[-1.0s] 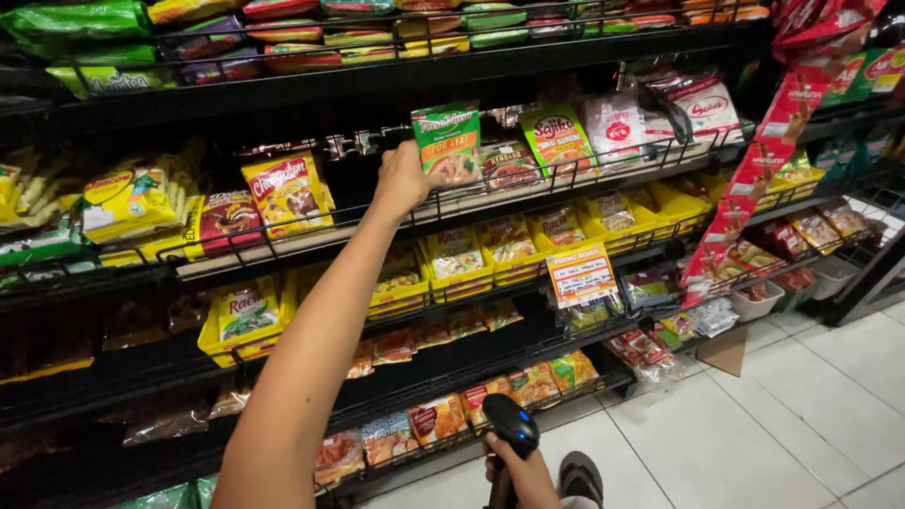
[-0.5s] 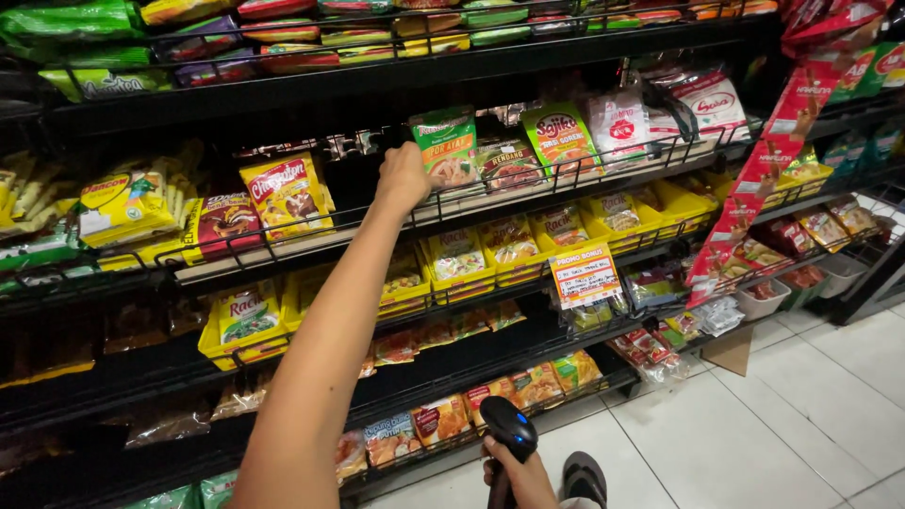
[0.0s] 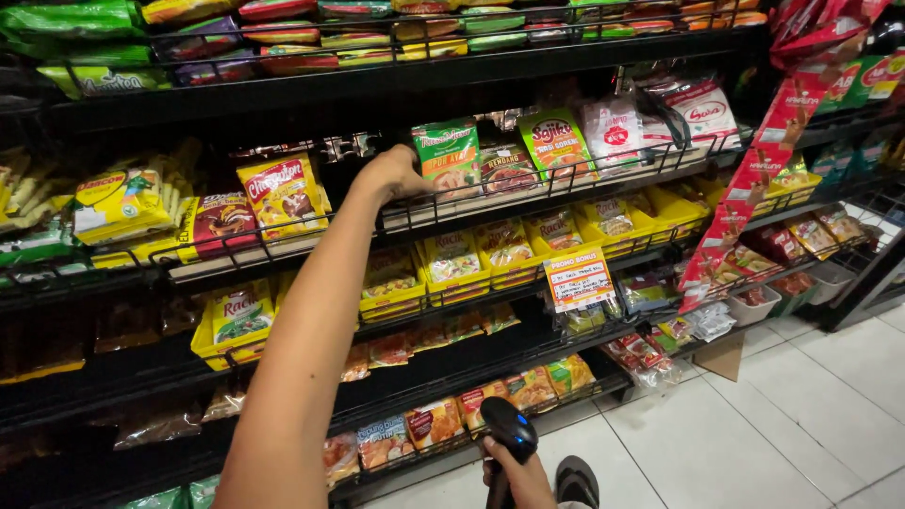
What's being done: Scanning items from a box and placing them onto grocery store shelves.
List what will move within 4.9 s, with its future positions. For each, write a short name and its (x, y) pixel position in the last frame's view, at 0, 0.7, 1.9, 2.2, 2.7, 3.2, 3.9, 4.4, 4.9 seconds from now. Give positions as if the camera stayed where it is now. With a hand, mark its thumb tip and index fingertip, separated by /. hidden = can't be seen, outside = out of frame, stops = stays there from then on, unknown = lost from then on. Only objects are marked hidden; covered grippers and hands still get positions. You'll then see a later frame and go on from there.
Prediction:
green and orange soup seasoning packet: (448, 157) (444, 162) (435, 172) hidden hidden hidden hidden hidden hidden
black handheld barcode scanner: (508, 433) (511, 429) (505, 450) (498, 472) (512, 495) (513, 491) outside outside outside
left hand: (439, 193)/(421, 173) (434, 161)/(414, 163) outside outside outside outside outside outside outside
right hand: (490, 440)/(487, 442) (492, 438)/(493, 439) (490, 459)/(490, 450) (483, 478)/(482, 465) (502, 471)/(496, 470) (498, 476)/(499, 474) outside outside outside

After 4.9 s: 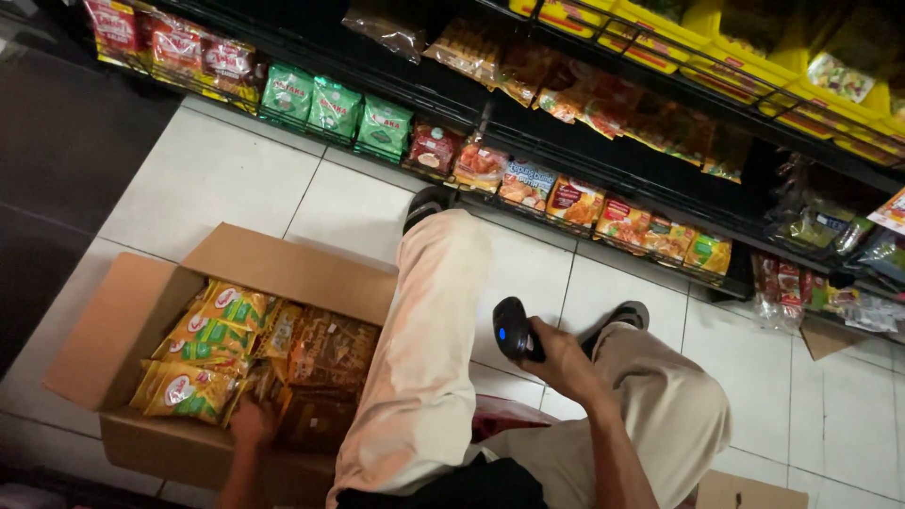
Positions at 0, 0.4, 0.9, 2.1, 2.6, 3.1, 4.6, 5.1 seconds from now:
black handheld barcode scanner: (515, 331) (513, 336) (517, 343) (504, 350) (512, 337) (553, 308) (615, 303) (601, 313)
yellow seasoning packet: (185, 392) (185, 392) (185, 392) (185, 392) (190, 350) (385, 196) (581, 269) (512, 254)
left hand: (269, 393)/(250, 388) (268, 392)/(250, 390) (267, 379)/(248, 374) (213, 383)/(235, 384) (169, 367)/(205, 340) (285, 262)/(335, 226) (553, 305)/(542, 265) (487, 254)/(488, 248)
right hand: (519, 360)/(525, 329) (521, 365)/(525, 337) (522, 371)/(528, 345) (510, 375)/(517, 348) (522, 368)/(526, 339) (545, 335)/(555, 318) (580, 301)/(593, 298) (570, 320)/(564, 312)

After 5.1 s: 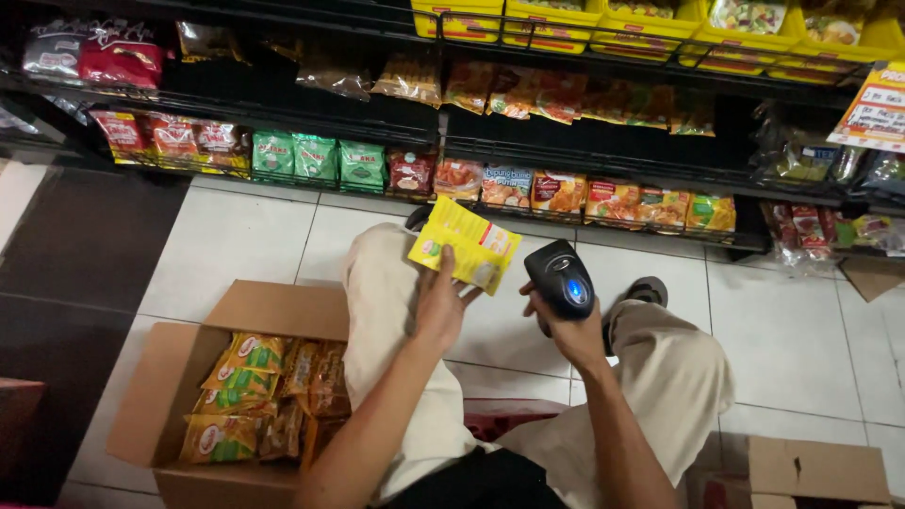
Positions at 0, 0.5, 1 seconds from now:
black handheld barcode scanner: (560, 281) (508, 313) (513, 314)
left hand: (445, 250)/(453, 245) (427, 237)/(449, 227) (427, 240)/(444, 228)
right hand: (532, 295)/(526, 289) (514, 341)/(512, 304) (516, 341)/(514, 309)

